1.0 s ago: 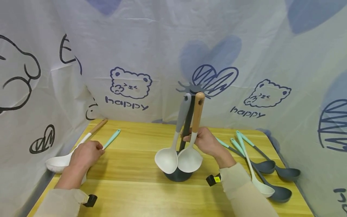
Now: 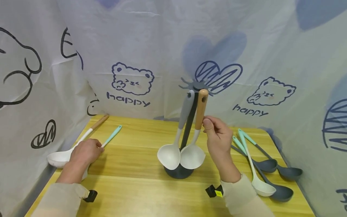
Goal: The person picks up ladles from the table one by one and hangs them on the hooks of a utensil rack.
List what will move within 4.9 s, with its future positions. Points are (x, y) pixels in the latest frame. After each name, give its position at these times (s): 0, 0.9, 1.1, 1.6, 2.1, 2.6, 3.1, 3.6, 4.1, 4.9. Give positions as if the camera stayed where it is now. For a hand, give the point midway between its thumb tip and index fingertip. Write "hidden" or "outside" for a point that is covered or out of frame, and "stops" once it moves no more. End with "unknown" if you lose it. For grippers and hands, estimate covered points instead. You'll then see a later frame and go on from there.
white ladle with mint handle: (103, 146) (103, 147) (102, 147) (103, 144) (118, 124) (146, 122) (153, 122) (157, 122) (159, 121) (164, 122)
left hand: (105, 146) (103, 150) (101, 150) (102, 147) (121, 126) (148, 126) (154, 125) (157, 124) (158, 124) (163, 124)
right hand: (200, 118) (193, 125) stops

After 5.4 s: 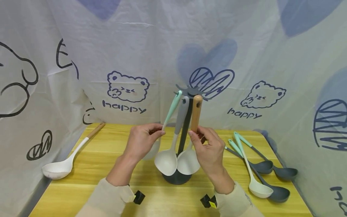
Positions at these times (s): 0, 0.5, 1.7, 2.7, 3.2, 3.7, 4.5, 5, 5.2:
white ladle with mint handle: (164, 126) (166, 126) (170, 130) stops
white ladle with wooden handle: (78, 148) (78, 148) (78, 148) (78, 148) (83, 141) (83, 142) (86, 140) stops
left hand: (164, 129) (167, 129) (147, 128) (114, 134) (88, 138) (83, 143) (86, 141) stops
right hand: (189, 129) (188, 126) (179, 134) (188, 124) stops

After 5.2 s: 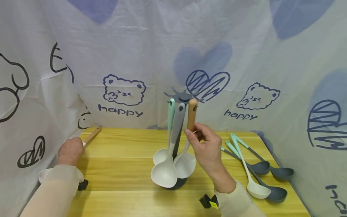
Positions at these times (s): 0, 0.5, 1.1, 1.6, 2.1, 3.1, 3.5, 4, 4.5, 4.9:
white ladle with wooden handle: (83, 145) (82, 140) (93, 128) (104, 125) (125, 129) (142, 129) (145, 128) (149, 127) (152, 128) (153, 128)
left hand: (83, 144) (83, 141) (99, 125) (109, 120) (128, 127) (144, 126) (147, 125) (150, 124) (153, 125) (154, 125)

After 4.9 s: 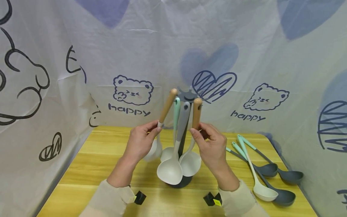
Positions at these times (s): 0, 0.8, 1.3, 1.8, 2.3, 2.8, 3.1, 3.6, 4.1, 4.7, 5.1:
left hand: (160, 123) (161, 125) (162, 124) (169, 130) (177, 134) (183, 137) (184, 137) (171, 129) (165, 121) stops
right hand: (190, 127) (190, 127) (190, 127) (196, 126) (198, 128) (199, 130) (201, 132) (206, 134) (218, 134) (238, 139) (245, 154)

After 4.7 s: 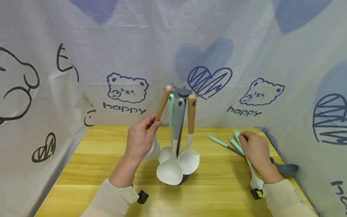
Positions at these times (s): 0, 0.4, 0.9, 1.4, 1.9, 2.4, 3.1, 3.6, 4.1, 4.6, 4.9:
white ladle with mint handle: (249, 164) (248, 161) (247, 160) (247, 156) (238, 141) (223, 130) (213, 130) (210, 129) (208, 129) (203, 130) (200, 130)
right hand: (235, 135) (241, 150) (241, 155) (243, 153) (232, 139) (217, 128) (207, 131) (204, 131) (201, 132) (197, 131) (195, 131)

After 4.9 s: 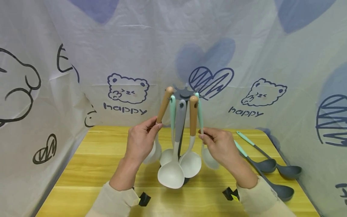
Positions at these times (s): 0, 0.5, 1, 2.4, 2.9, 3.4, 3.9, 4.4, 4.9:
dark gray ladle with mint handle: (259, 171) (259, 171) (259, 171) (259, 171) (248, 160) (249, 161) (245, 153) (235, 138) (232, 131)
right hand: (196, 133) (195, 133) (195, 133) (239, 143) (247, 159) (250, 160) (243, 155) (230, 137) (227, 132)

